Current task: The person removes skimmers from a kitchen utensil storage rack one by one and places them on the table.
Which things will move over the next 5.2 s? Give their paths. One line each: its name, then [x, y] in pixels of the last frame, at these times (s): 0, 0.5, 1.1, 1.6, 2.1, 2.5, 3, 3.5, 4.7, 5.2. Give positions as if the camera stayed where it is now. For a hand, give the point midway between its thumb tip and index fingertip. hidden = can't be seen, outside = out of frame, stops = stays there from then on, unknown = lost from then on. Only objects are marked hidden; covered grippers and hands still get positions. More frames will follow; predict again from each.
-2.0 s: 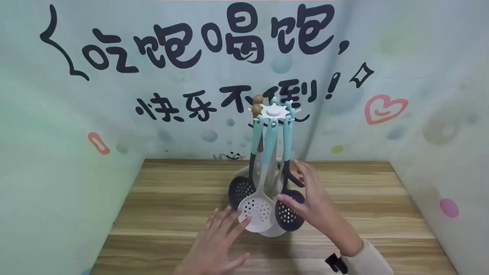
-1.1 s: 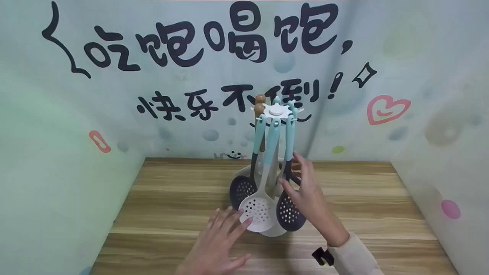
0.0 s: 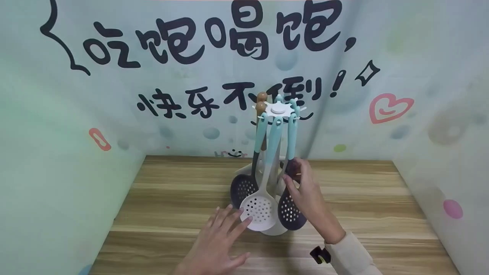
dark skimmer with teal handle: [290, 174] [290, 174] [290, 174] [292, 174] [297, 176] [304, 179] [317, 186] [327, 195] [316, 219] [312, 227]
right hand: [287, 162] [286, 163] [286, 163] [287, 163] [292, 164] [298, 168] [312, 174] [323, 181] [312, 202] [308, 211]

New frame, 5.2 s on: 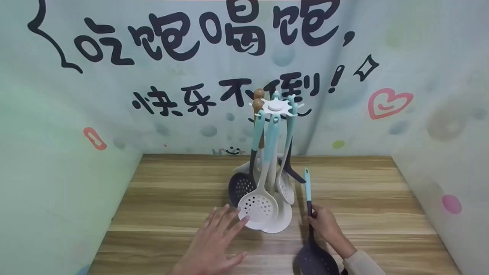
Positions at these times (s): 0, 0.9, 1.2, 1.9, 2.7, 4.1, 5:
right hand: [307, 207] [302, 215] [303, 216] [301, 216] [312, 210] [304, 166] [285, 144]

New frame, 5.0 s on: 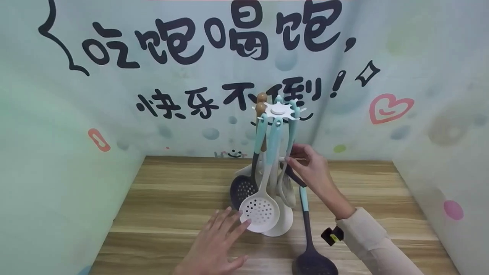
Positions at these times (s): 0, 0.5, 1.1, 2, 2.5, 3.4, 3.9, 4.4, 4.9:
white skimmer with teal handle: [286, 163] [286, 163] [286, 163] [293, 162] [298, 165] [320, 188] [333, 200] [341, 216] [342, 224]
right hand: [287, 148] [287, 147] [286, 148] [293, 147] [297, 152] [320, 171] [331, 181] [336, 193] [335, 202]

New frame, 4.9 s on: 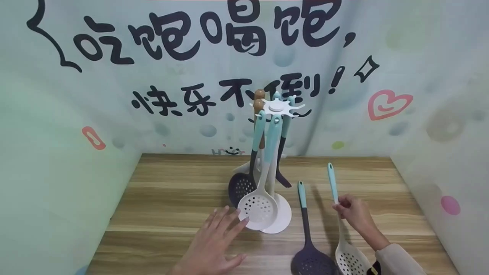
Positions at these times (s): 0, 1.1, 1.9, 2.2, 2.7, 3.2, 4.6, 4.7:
white skimmer with teal handle: [340, 221] [334, 226] [334, 228] [334, 228] [335, 235] stops
right hand: [333, 199] [327, 206] [325, 208] [326, 203] [326, 192] [323, 178] [285, 142] [283, 140]

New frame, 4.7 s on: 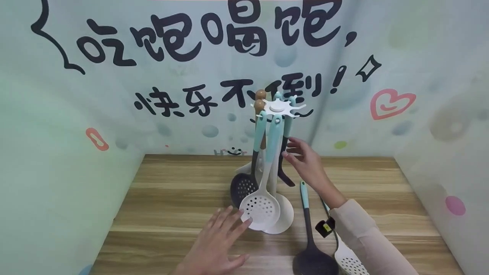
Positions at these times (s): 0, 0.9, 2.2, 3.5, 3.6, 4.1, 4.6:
dark skimmer with teal handle: [283, 150] [282, 151] [293, 148] [325, 175] [329, 180] [346, 201] [355, 217]
right hand: [285, 140] [279, 144] [289, 143] [323, 164] [326, 167] [342, 185] [349, 203]

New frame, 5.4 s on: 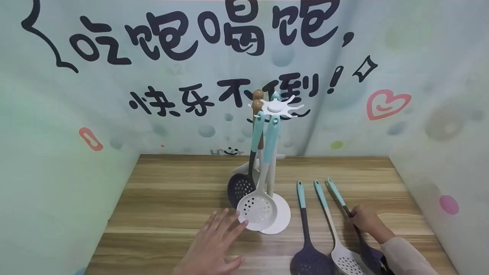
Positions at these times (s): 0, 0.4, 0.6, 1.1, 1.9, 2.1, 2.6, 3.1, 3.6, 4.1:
dark skimmer with teal handle: [355, 226] [355, 227] [356, 228] [359, 237] stops
right hand: [348, 214] [351, 218] [351, 218] [351, 214] [321, 177] [316, 176] [300, 169] [285, 163] [268, 166] [262, 167]

